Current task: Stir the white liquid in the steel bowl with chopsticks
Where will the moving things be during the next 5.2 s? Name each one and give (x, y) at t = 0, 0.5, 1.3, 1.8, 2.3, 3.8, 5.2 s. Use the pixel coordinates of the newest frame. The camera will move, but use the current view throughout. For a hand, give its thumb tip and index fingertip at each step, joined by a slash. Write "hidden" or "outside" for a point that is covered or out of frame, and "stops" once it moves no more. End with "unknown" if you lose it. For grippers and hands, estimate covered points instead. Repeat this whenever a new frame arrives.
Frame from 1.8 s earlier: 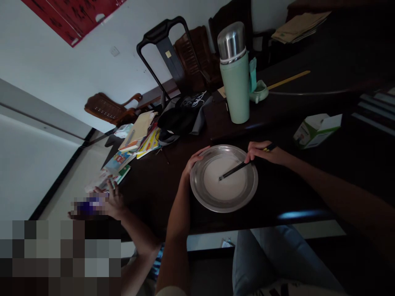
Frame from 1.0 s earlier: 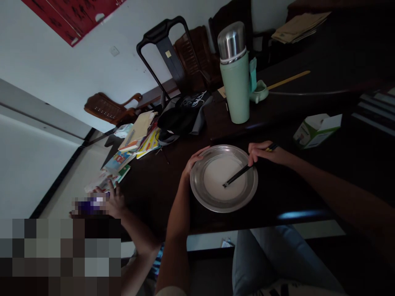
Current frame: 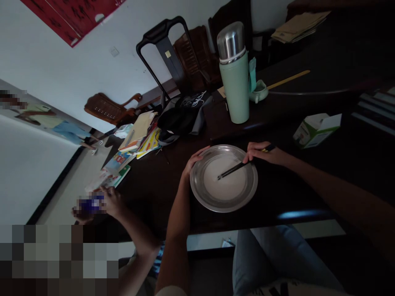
left hand: (204, 157)/(210, 148) (204, 157)/(210, 147) (204, 157)/(210, 148) (204, 158)/(210, 149) (202, 159)/(208, 153) (201, 156)/(206, 157) (202, 156)/(206, 157)

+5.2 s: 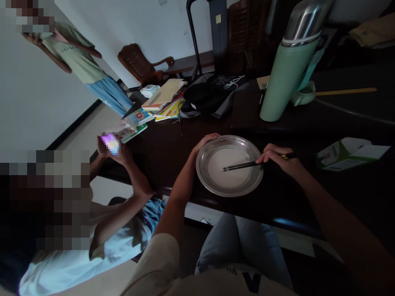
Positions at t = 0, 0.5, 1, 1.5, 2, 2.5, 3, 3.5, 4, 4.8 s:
pair of black chopsticks: (258, 163) (261, 159) (268, 161) (266, 163) (263, 163) (260, 165) (258, 166) (254, 163) (259, 158) (257, 163)
right hand: (266, 152)/(267, 163) (270, 149)/(270, 161) (278, 145)/(276, 160) (275, 147)/(274, 162) (271, 151)/(270, 164) (267, 153)/(267, 166) (265, 154)/(265, 165) (259, 156)/(255, 163) (265, 151)/(264, 161) (264, 154)/(264, 165)

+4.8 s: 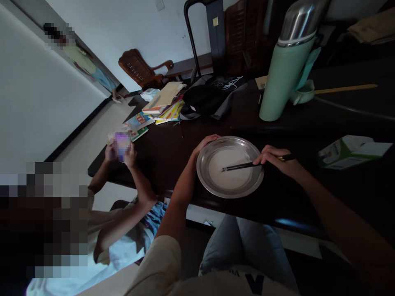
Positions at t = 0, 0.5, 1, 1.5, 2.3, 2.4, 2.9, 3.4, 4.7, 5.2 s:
pair of black chopsticks: (257, 164) (262, 158) (265, 162) (257, 167) (263, 165) (257, 165) (259, 160) (265, 157) (264, 158) (265, 166)
right hand: (264, 155)/(264, 165) (268, 150)/(267, 161) (271, 148)/(271, 162) (266, 154)/(267, 166) (272, 152)/(271, 165) (265, 156)/(265, 165) (265, 153)/(265, 163) (273, 147)/(272, 160) (271, 148)/(270, 161) (271, 152)/(272, 165)

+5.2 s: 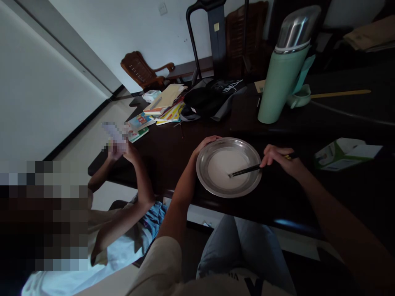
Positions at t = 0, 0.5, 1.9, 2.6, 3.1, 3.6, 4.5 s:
pair of black chopsticks: (262, 166) (254, 168) (255, 160) (260, 159) (265, 158) (260, 161) (268, 160)
right hand: (268, 153)/(268, 166) (261, 157)/(262, 168) (261, 153)/(258, 162) (270, 144)/(268, 159) (274, 145)/(269, 159) (267, 148)/(265, 161) (274, 145)/(274, 160)

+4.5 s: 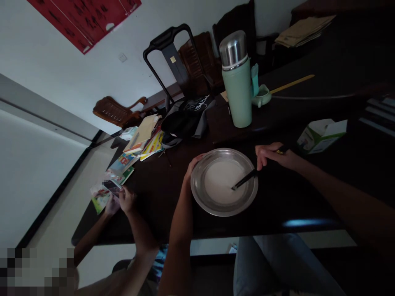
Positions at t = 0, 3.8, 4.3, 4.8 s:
pair of black chopsticks: (258, 169) (253, 174) (250, 176) (247, 174)
left hand: (115, 191)/(116, 191) (125, 187)/(144, 178) unknown
right hand: (257, 153)/(264, 167) (253, 160)/(260, 173) (250, 164)/(256, 175) (248, 166)/(252, 175)

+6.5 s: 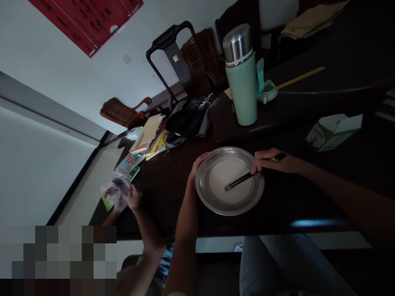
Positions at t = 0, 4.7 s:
pair of black chopsticks: (255, 172) (265, 171)
right hand: (257, 160)/(263, 170) (262, 152)/(270, 167)

